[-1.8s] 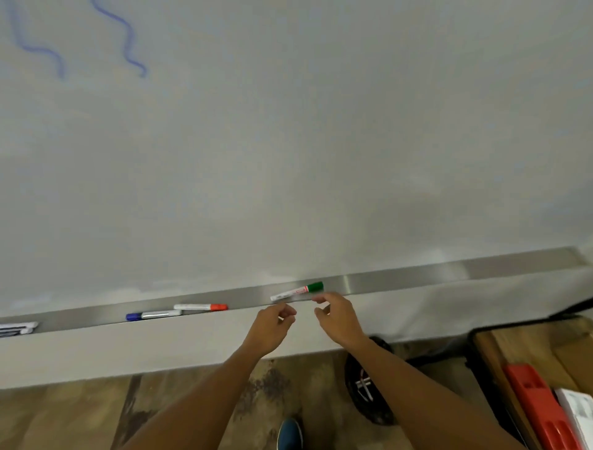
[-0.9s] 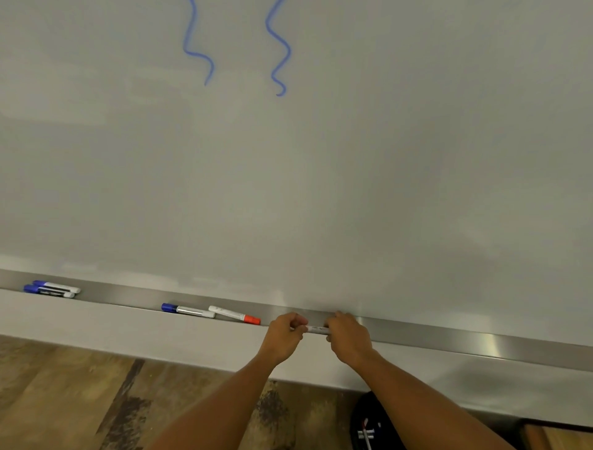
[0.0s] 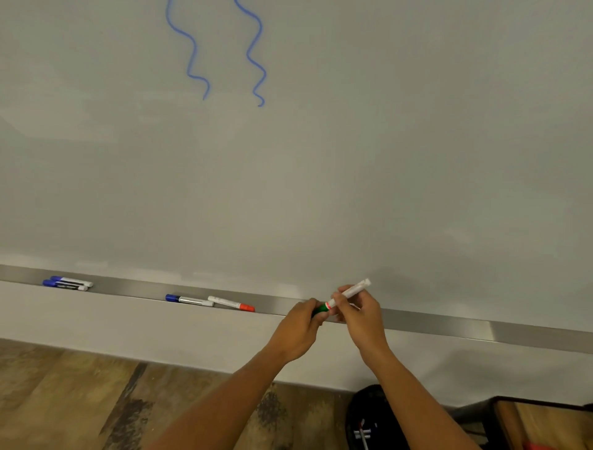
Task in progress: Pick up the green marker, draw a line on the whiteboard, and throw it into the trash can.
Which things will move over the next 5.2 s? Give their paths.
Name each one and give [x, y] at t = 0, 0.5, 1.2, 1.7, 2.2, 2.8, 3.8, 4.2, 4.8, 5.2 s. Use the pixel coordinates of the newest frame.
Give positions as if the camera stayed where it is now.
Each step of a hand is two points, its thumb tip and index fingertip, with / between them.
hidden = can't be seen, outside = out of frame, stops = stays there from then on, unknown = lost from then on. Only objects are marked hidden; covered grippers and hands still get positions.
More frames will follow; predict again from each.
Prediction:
green marker: [345, 295] [453, 252] [438, 131] outside outside [482, 43] [441, 159] [445, 164] [367, 235] [367, 259]
green marker cap: [321, 309] [315, 257] [303, 157] [376, 39] [376, 29] [372, 30] [369, 23] [342, 107] [331, 216] [337, 238]
left hand: [324, 311]/[325, 313] [284, 313]/[281, 323] [314, 126]/[284, 155] outside outside outside outside [372, 89]/[363, 74] [338, 216]/[328, 215] [342, 244]/[349, 234]
right hand: [336, 293]/[336, 291] [442, 245]/[435, 253] [430, 113]/[424, 124] outside outside [462, 33]/[462, 12] [429, 146]/[419, 135] [430, 153]/[418, 149] [351, 227]/[348, 227] [357, 253]/[355, 249]

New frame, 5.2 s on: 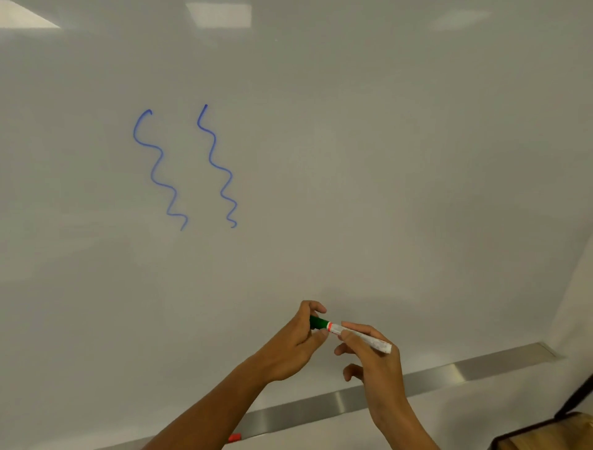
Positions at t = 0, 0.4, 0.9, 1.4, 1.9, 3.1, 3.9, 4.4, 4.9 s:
green marker: [352, 335] [367, 358] [394, 394] [419, 427] outside outside hidden hidden hidden
green marker cap: [318, 323] [337, 349] [363, 385] [384, 418] outside hidden hidden hidden hidden
left hand: [327, 327]/[330, 316] [332, 350]/[343, 341] [364, 388]/[373, 386] [390, 425]/[396, 419] outside outside outside outside outside
right hand: [344, 332]/[340, 329] [368, 359]/[364, 352] [396, 396]/[386, 388] [423, 423]/[415, 422] outside outside outside outside outside/[361, 442]

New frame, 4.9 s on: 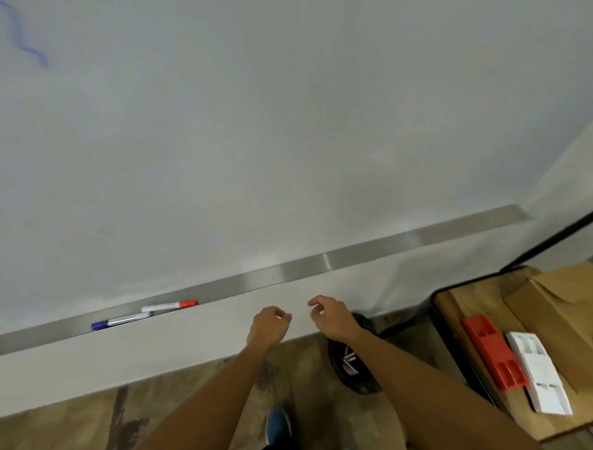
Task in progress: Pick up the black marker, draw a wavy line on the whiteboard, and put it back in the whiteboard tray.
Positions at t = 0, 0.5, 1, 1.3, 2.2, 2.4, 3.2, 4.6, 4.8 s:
black marker with white barrel: [122, 320] [122, 320] [122, 320] [124, 319] [107, 332] [104, 334] [49, 259] outside outside
blue marker cap: [99, 326] [99, 326] [99, 326] [99, 326] [89, 339] [65, 336] outside outside outside
left hand: [289, 311]/[286, 314] [192, 329]/[192, 326] [111, 333]/[112, 330] [94, 336]/[97, 333] [87, 342]/[92, 333] [87, 342]/[87, 348] outside outside outside
right hand: [314, 310]/[308, 303] [213, 313]/[209, 305] [130, 320]/[127, 311] [125, 315]/[127, 304] [88, 339]/[95, 333] [64, 348]/[94, 341] [34, 272]/[30, 263] outside outside

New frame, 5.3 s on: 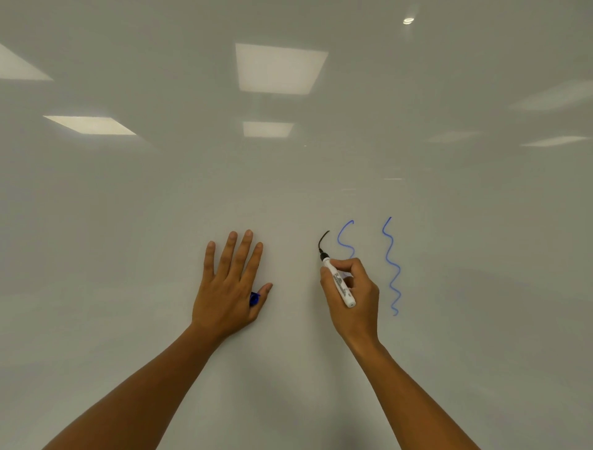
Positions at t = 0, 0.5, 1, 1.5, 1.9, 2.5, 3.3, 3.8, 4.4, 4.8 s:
black marker with white barrel: [338, 279] [344, 340] [356, 379] [341, 419] outside outside outside outside outside outside
blue marker cap: [254, 299] [253, 299] [254, 298] [244, 397] outside outside outside outside outside outside
left hand: [267, 282]/[255, 242] [267, 284]/[255, 242] [268, 284]/[256, 242] [270, 376]/[257, 351] outside outside outside outside outside outside
right hand: [328, 269]/[332, 269] [332, 328]/[334, 329] [335, 360]/[339, 369] [339, 405]/[327, 410] outside outside outside outside outside outside

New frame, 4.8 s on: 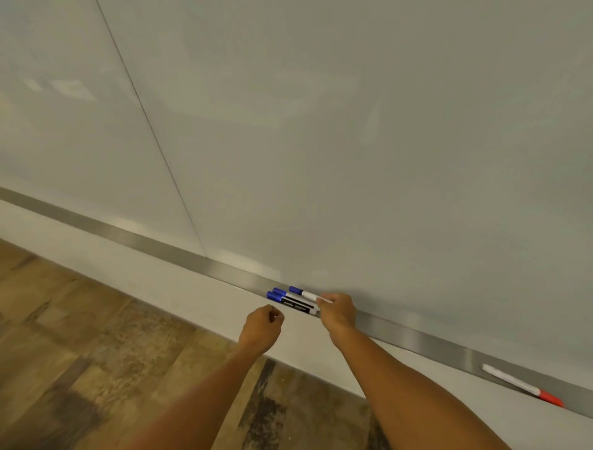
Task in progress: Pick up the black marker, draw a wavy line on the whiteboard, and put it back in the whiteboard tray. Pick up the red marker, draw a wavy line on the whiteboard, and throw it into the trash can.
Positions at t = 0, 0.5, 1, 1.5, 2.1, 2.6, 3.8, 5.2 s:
black marker with white barrel: [312, 296] [300, 291] [301, 293] [301, 293] [301, 293] [301, 293] hidden hidden
blue marker cap: [296, 290] [281, 284] [283, 285] [283, 285] [283, 285] [283, 285] hidden hidden
red marker: [522, 384] [522, 384] [522, 384] [522, 384] [512, 382] outside hidden hidden
red marker cap: [551, 399] [551, 399] [551, 399] [551, 399] [532, 367] [516, 342] outside outside
left hand: [280, 315]/[280, 316] [274, 321]/[274, 319] [316, 313]/[315, 313] [443, 337]/[443, 341] [481, 373]/[482, 375] [584, 372]/[567, 375] outside outside
right hand: [318, 298]/[318, 298] [313, 304]/[309, 292] [366, 320]/[358, 308] [511, 372]/[503, 353] [533, 394]/[518, 379] outside unknown

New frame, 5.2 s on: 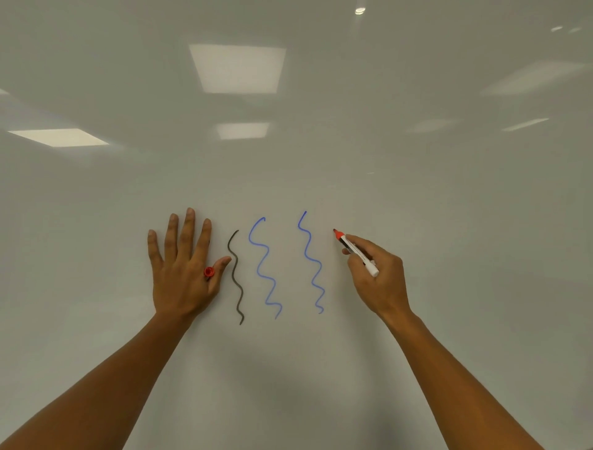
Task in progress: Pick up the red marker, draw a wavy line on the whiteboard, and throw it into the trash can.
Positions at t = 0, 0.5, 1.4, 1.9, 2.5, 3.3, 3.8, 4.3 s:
red marker: [357, 252] [363, 305] [346, 350] [334, 380] [338, 427] [375, 446] outside outside
red marker cap: [209, 272] [209, 272] [209, 273] [200, 309] [268, 413] [337, 434] [367, 443] outside
left hand: [224, 254]/[203, 220] [223, 255]/[201, 221] [223, 259]/[205, 224] [218, 293]/[210, 278] [293, 414]/[256, 431] [337, 417]/outside [367, 415]/outside [373, 437]/outside
right hand: [353, 261]/[344, 239] [360, 310]/[350, 287] [344, 355]/[327, 332] [330, 382]/[312, 358] [336, 421]/[314, 409] [372, 434]/[350, 434] [407, 426]/[378, 442] [406, 435]/[389, 440]

